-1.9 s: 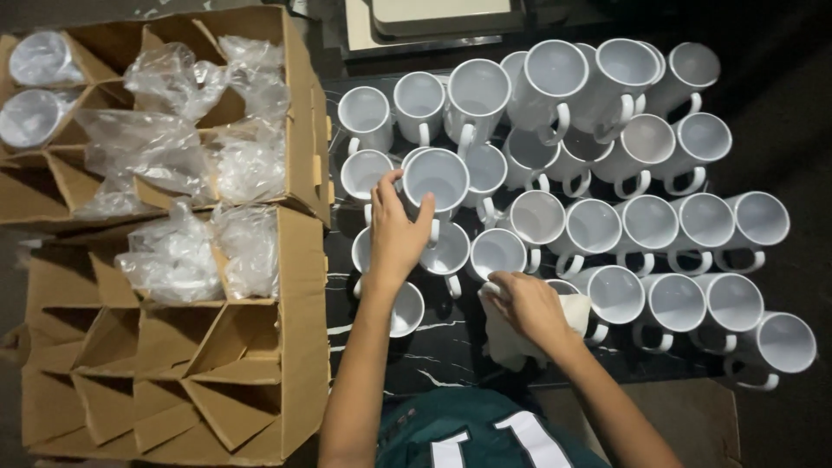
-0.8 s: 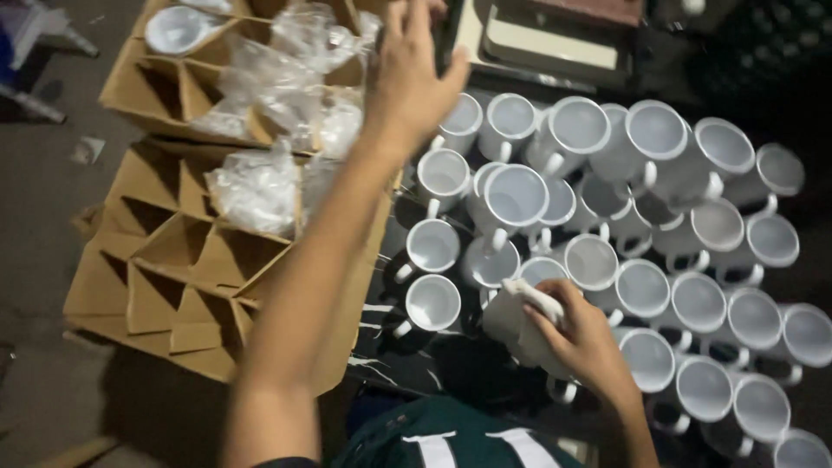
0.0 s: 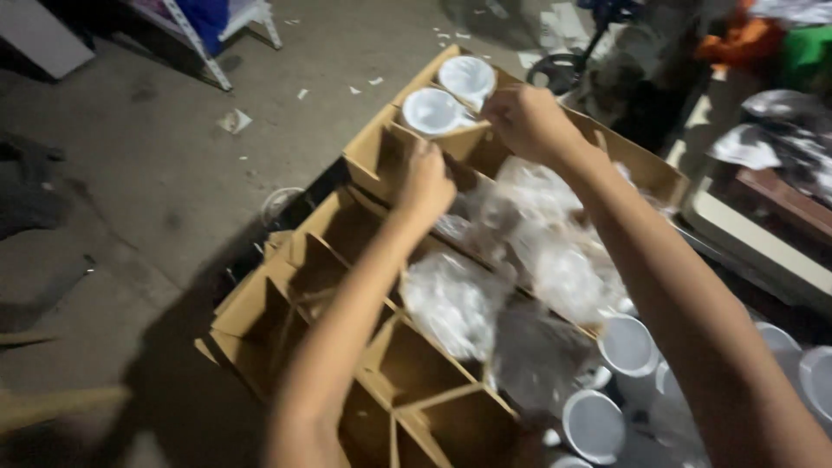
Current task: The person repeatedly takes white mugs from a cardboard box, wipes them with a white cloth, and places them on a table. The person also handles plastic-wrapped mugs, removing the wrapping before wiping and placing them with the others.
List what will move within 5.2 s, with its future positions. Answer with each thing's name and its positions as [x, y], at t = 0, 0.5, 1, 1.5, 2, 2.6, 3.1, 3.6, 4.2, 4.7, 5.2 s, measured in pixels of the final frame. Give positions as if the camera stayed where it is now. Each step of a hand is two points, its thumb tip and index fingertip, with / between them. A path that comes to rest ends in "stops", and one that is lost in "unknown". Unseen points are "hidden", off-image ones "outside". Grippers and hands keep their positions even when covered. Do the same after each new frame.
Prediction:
white ceramic mug: [432, 112] [436, 105] [439, 84] [564, 121] outside outside outside outside outside outside outside
clear plastic bag: [434, 113] [438, 106] [437, 93] [562, 129] outside outside outside outside [549, 167] [559, 185] [552, 185]
left hand: [438, 169]/[435, 153] [431, 168]/[437, 141] [420, 168]/[427, 155] [541, 152]/[465, 108] [827, 378]/outside outside outside outside [459, 97]/[426, 69] [532, 172]/[532, 165] [523, 175]/[516, 169]
right hand: [494, 117]/[489, 115] [461, 114]/[475, 103] [474, 77]/[492, 58] [616, 138]/[625, 138] outside outside outside outside outside outside outside

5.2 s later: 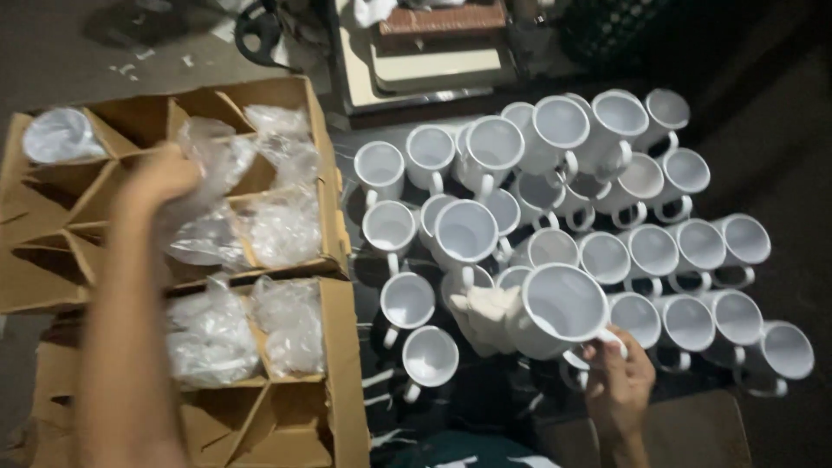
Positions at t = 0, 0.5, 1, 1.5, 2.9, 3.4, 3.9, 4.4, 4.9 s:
white ceramic mug: [554, 311] [584, 284] [498, 342] [471, 377] [599, 338] [590, 315] [605, 348] [609, 314] [589, 308]
white cloth: [486, 316] [486, 316] [486, 316] [524, 319] [592, 413] [636, 299] [589, 412] [576, 400] [638, 385]
clear plastic bag: [208, 162] [224, 173] stops
left hand: [202, 165]/[200, 162] [520, 177]/[529, 156] [452, 348]/[486, 308] [420, 368]/[454, 336] [582, 318]/[575, 273] [594, 301]/[545, 253] [581, 349]/[585, 278] [633, 330]/[559, 251] [599, 318]/[533, 267]
right hand: [613, 341]/[597, 335] [660, 304]/[636, 314] [543, 427]/[528, 401] [543, 308]/[538, 293] [577, 392]/[554, 349] [582, 364]/[563, 341] [579, 380]/[556, 359] [618, 373]/[588, 327] [683, 413]/[649, 348]

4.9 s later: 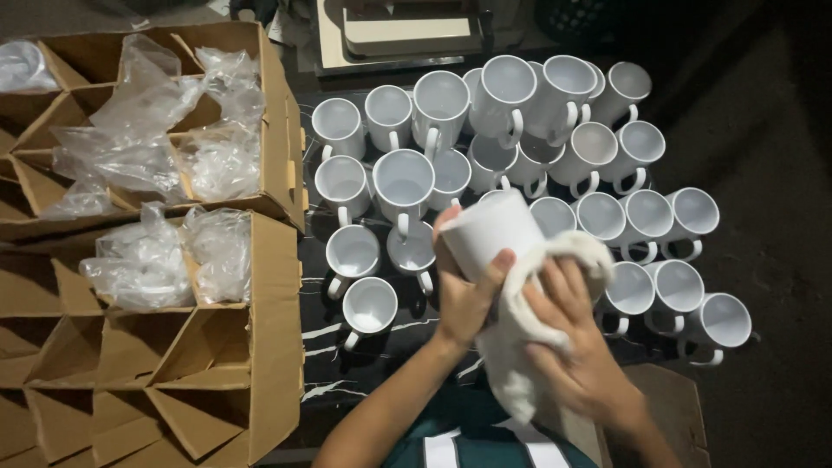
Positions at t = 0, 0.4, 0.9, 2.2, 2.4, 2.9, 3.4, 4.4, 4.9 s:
white ceramic mug: [497, 244] [505, 285] [490, 237] [533, 304] [543, 307] [548, 291] [516, 195] [483, 169] [490, 173]
white cloth: [536, 319] [577, 281] [530, 333] [525, 371] [543, 364] [593, 293] [547, 243] [551, 213] [529, 289]
left hand: [500, 250]/[453, 208] [516, 285]/[473, 221] [436, 241]/[502, 227] [511, 282]/[532, 254] [529, 296]/[494, 255] [578, 331]/[538, 326] [511, 220]/[507, 244] [498, 209]/[484, 213] [452, 275]/[475, 256]
right hand: [568, 340]/[548, 283] [565, 266]/[558, 212] [548, 316]/[535, 305] [550, 332]/[550, 314] [566, 332]/[572, 312] [578, 303]/[594, 269] [557, 213]/[555, 200] [577, 176]/[561, 174] [552, 280]/[550, 250]

